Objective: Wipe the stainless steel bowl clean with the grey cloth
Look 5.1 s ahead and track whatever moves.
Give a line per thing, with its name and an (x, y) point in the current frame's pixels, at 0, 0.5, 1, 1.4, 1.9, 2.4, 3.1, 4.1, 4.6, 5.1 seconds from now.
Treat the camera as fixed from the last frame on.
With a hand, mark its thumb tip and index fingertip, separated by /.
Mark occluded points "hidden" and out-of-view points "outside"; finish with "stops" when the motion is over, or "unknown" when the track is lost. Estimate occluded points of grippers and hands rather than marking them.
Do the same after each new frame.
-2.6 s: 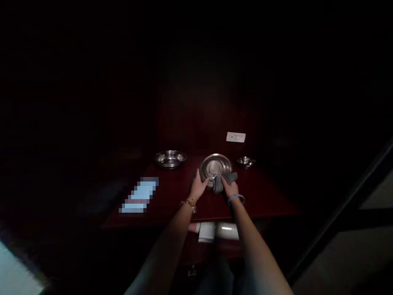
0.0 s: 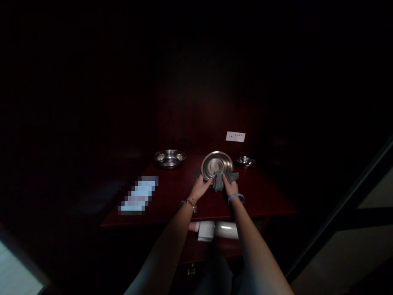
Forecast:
left hand: (212, 180)/(209, 172) (210, 179)/(208, 172) (209, 179)/(207, 170) (208, 177)/(204, 167) (209, 179)/(205, 168) (209, 178)/(206, 169) (211, 180)/(207, 169) (212, 179)/(208, 168) (216, 182)/(216, 177) (210, 179)/(210, 167)

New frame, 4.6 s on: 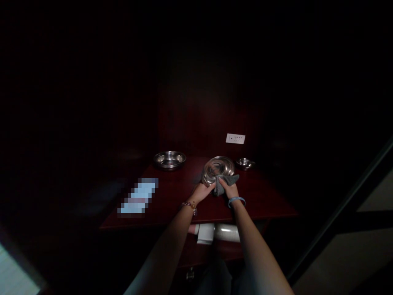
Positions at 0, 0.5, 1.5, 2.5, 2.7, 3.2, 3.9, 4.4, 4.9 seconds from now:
left hand: (216, 184)/(217, 179) (211, 181)/(210, 169) (213, 184)/(211, 177) (211, 183)/(212, 178) (211, 182)/(212, 175) (209, 182)/(211, 181) stops

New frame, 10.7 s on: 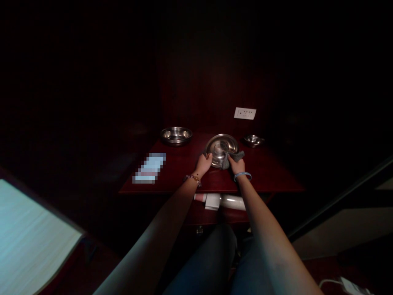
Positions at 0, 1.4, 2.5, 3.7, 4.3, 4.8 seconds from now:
stainless steel bowl: (222, 149) (220, 148) (221, 147) (222, 145) (229, 144) (224, 146)
left hand: (211, 155)/(214, 157) (214, 156)/(215, 152) (216, 156)/(217, 152) (217, 155)/(215, 151) (218, 164)/(224, 157) (217, 162)/(223, 159)
right hand: (228, 156)/(229, 157) (227, 156)/(226, 158) (228, 156)/(228, 157) (232, 153)/(232, 153) (236, 154)/(235, 157) (232, 155)/(232, 157)

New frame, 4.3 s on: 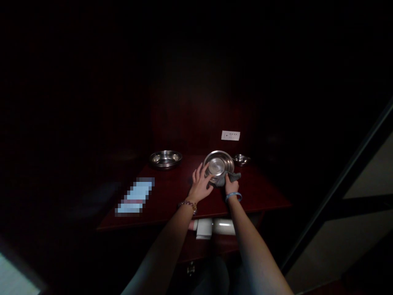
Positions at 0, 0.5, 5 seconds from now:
grey cloth: (223, 179) (223, 180) (202, 172)
right hand: (226, 175)/(226, 177) (223, 175)/(223, 178) (197, 177)/(192, 171)

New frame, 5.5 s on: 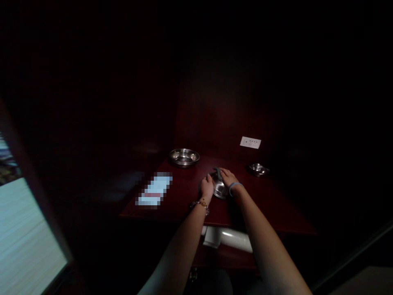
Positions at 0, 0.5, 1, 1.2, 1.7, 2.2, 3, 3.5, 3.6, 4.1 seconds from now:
grey cloth: (219, 173) (230, 181) (232, 186) (231, 188) (227, 184) (222, 177) (223, 174) (228, 177) (230, 179) (230, 187)
right hand: (220, 172)/(217, 170) (233, 178)/(232, 174) (231, 187)/(235, 180) (227, 191)/(234, 182) (217, 193)/(216, 179) (216, 185)/(213, 175) (224, 174)/(222, 171) (231, 176)/(230, 172) (232, 177)/(231, 173) (225, 189)/(235, 183)

